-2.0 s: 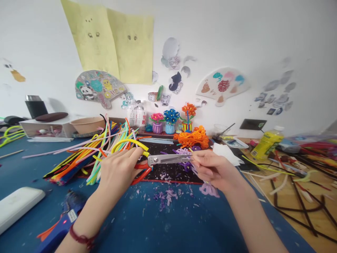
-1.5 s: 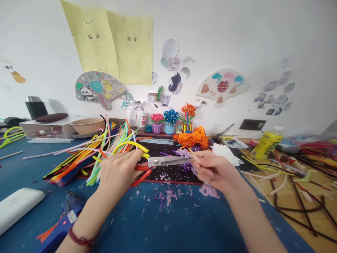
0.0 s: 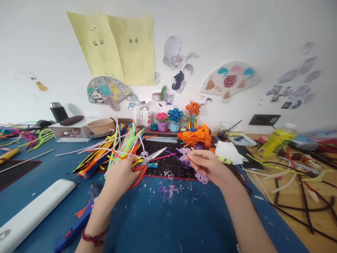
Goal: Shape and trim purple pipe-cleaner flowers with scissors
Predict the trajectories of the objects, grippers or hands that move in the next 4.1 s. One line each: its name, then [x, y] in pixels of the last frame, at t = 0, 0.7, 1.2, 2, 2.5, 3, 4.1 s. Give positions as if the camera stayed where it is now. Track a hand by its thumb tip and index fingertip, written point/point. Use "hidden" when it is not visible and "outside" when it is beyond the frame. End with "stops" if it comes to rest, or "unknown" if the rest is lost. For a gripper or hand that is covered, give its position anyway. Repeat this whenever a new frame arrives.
scissors with red and yellow handles: [143, 162] [136, 172] stops
lilac pipe-cleaner flower with thin stem: [202, 177] [183, 176] [193, 184] [172, 181] [177, 176] [177, 174] [189, 154]
left hand: [141, 167]/[137, 165] [175, 165]/[172, 162] [168, 149]/[165, 153] [162, 152]/[161, 157] [160, 151]/[159, 154] [175, 162]/[170, 165] [159, 154]/[157, 156]
right hand: [190, 157]/[186, 162] [173, 167]/[173, 171] [177, 161]/[181, 170] [184, 164]/[174, 163] [172, 164]/[166, 165] [170, 166]/[170, 173] [181, 157]/[180, 157]

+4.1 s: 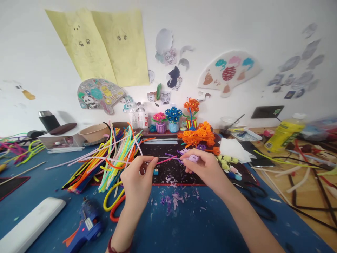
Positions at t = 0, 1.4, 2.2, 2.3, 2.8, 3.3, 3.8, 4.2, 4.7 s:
lilac pipe-cleaner flower with thin stem: [193, 157] [208, 146] [179, 152] [178, 152] [185, 154] [183, 159] [179, 156] [180, 159] [186, 153]
left hand: [157, 161]/[156, 163] [176, 167]/[173, 172] [183, 174]/[185, 181] [184, 175]/[185, 182] [177, 172]/[177, 174] [180, 171]/[180, 180] [177, 169]/[178, 180] [178, 169]/[178, 179] [180, 173]/[182, 185]
right hand: [184, 161]/[182, 162] [191, 150]/[190, 151] [176, 163]/[179, 171] [177, 162]/[178, 169] [181, 162]/[182, 163] [178, 168]/[178, 168] [175, 165]/[175, 164] [175, 165]/[177, 166] [183, 159]/[183, 161]

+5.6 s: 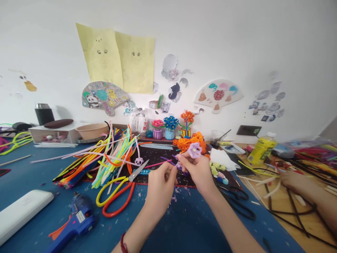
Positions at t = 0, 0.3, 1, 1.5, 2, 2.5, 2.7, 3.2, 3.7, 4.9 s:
lilac pipe-cleaner flower with thin stem: [194, 150] [206, 147] [179, 155] [167, 153] [161, 151] [160, 150] [168, 154] [174, 160] stops
left hand: [176, 169]/[177, 179] [183, 174]/[183, 186] [180, 165]/[180, 169] [171, 160]/[171, 165] [166, 158]/[165, 159] [163, 158]/[162, 158] [166, 163]/[169, 163] [166, 166]/[173, 162] [165, 165]/[170, 162] [163, 164]/[168, 160]
right hand: [178, 156]/[180, 159] [189, 150]/[190, 155] [177, 171]/[182, 183] [173, 177]/[178, 187] [170, 182]/[177, 194] [174, 166]/[168, 169] [184, 161]/[178, 170] [179, 162]/[180, 173] [185, 159]/[183, 164] [180, 162]/[179, 164]

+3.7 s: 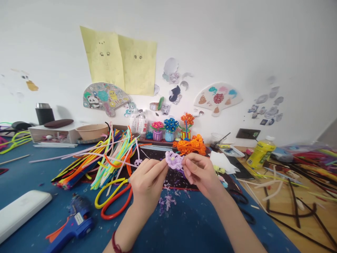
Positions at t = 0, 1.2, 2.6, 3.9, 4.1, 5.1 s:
right hand: [185, 161]/[184, 166] [180, 164]/[180, 166] [180, 164]/[178, 170] [184, 163]/[180, 167] [185, 162]/[185, 170] [184, 167]/[182, 171]

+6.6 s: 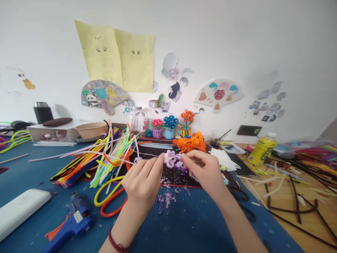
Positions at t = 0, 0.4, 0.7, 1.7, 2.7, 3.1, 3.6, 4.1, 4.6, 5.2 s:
lilac pipe-cleaner flower with thin stem: [171, 159] [172, 159] [175, 164] [174, 163] [173, 159] [170, 154] [159, 148] [155, 150] [147, 147] [154, 150]
left hand: [160, 163]/[166, 158] [162, 164]/[167, 158] [164, 166]/[171, 160] [163, 166]/[171, 160] [165, 165]/[168, 162] [167, 163]/[169, 163] [164, 155]/[166, 159] [162, 155]/[162, 159] [155, 153]/[155, 158] [163, 156]/[162, 164]
right hand: [182, 159]/[182, 165] [180, 161]/[179, 164] [178, 167]/[177, 169] [175, 165]/[176, 170] [184, 157]/[182, 170] [186, 154]/[184, 161] [164, 176]/[165, 183] [163, 178]/[168, 188] [171, 168]/[176, 186] [169, 168]/[164, 169]

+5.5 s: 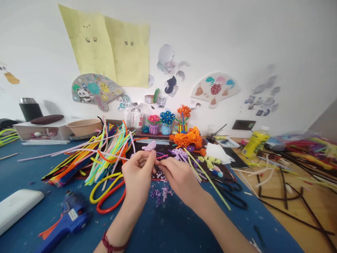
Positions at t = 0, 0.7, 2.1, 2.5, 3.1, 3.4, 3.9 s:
lilac pipe-cleaner flower with thin stem: [150, 146] [191, 146] [191, 146] [191, 146] hidden hidden hidden
lilac pipe-cleaner flower with fuzzy stem: hidden hidden [180, 151] [181, 145] [177, 191] [170, 191] [170, 177]
left hand: [157, 153]/[155, 158] [171, 161]/[168, 167] [172, 164]/[171, 173] [170, 163]/[168, 172] [164, 152]/[164, 164] [158, 149]/[158, 159] [152, 147]/[153, 151]
right hand: [161, 167]/[157, 170] [203, 155]/[201, 157] [194, 156]/[195, 159] [190, 157]/[192, 160] [169, 167]/[165, 161] [166, 171]/[162, 177] [167, 171]/[168, 176]

